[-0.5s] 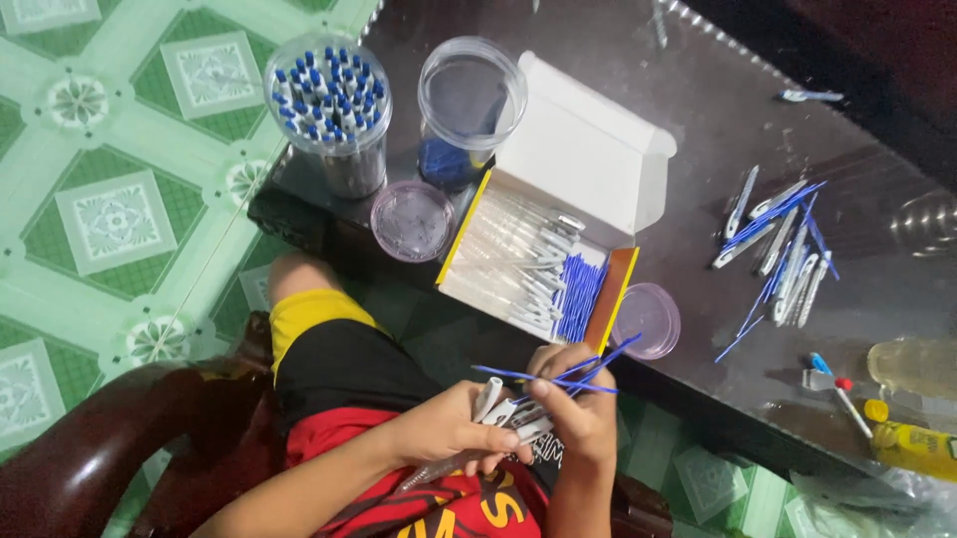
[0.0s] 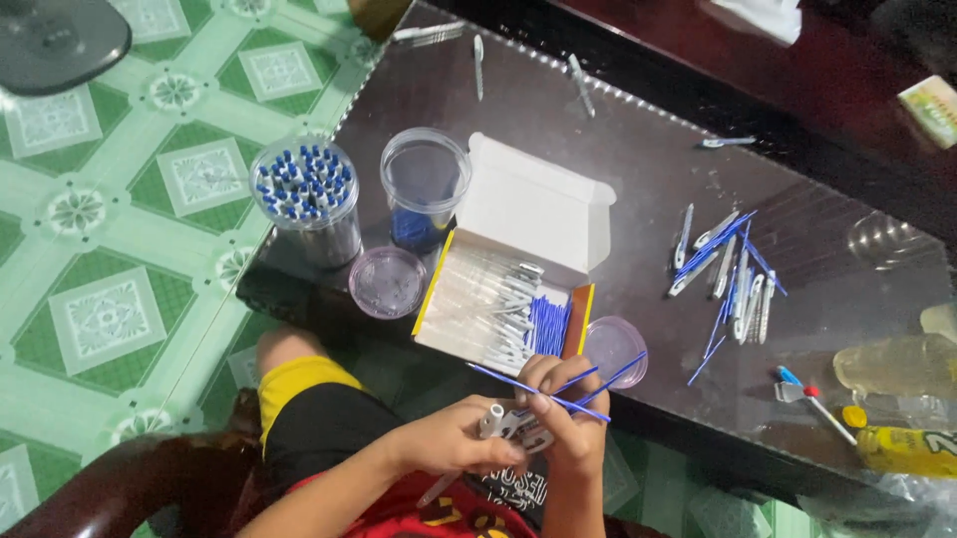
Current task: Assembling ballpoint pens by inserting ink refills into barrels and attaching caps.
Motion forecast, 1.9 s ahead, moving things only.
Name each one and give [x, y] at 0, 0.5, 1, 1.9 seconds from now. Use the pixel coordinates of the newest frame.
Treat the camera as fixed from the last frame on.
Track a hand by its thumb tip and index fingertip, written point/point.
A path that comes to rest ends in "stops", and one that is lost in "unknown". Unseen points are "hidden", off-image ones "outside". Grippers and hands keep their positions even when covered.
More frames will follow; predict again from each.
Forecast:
bunch of white and clear pen barrels: [505, 427] [526, 418] [528, 405] [532, 384]
bunch of blue ink refills: [568, 392] [595, 382] [620, 390] [607, 372]
left hand: [521, 455]/[534, 440] [544, 438]/[535, 453] [560, 424]/[574, 391] [552, 406]/[565, 362]
right hand: [534, 399]/[549, 396] [574, 392]/[564, 385] [591, 401]/[582, 398] [634, 371]/[584, 288]

